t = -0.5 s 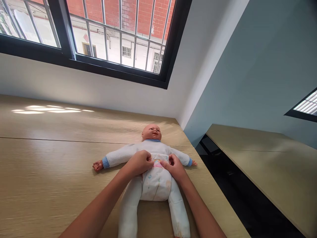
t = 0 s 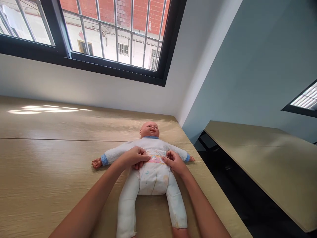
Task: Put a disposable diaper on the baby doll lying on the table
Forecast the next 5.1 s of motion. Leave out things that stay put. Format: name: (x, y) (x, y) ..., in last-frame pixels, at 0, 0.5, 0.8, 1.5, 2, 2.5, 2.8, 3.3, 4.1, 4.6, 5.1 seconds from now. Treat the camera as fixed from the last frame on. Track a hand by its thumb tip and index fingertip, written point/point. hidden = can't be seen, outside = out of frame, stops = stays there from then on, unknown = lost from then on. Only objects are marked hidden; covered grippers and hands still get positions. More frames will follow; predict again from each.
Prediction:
white printed disposable diaper: (154, 175) (153, 176) (154, 175) (154, 174) (154, 174) (154, 174) (154, 174) (154, 173) (148, 173) stops
right hand: (161, 157)/(166, 157) (160, 155)/(166, 158) (162, 154)/(167, 159) (162, 154)/(166, 159) (161, 154)/(166, 159) (161, 154)/(166, 159) (161, 154)/(166, 159) (163, 152)/(166, 158) (158, 151)/(161, 158) (155, 159)/(159, 164) (157, 158)/(161, 164)

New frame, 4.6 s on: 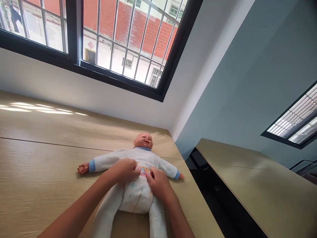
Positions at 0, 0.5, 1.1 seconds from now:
left hand: (139, 171)/(130, 173) (136, 169)/(129, 170) (117, 187)/(129, 175)
right hand: (148, 173)/(152, 179) (150, 173)/(154, 180) (156, 194)/(157, 184)

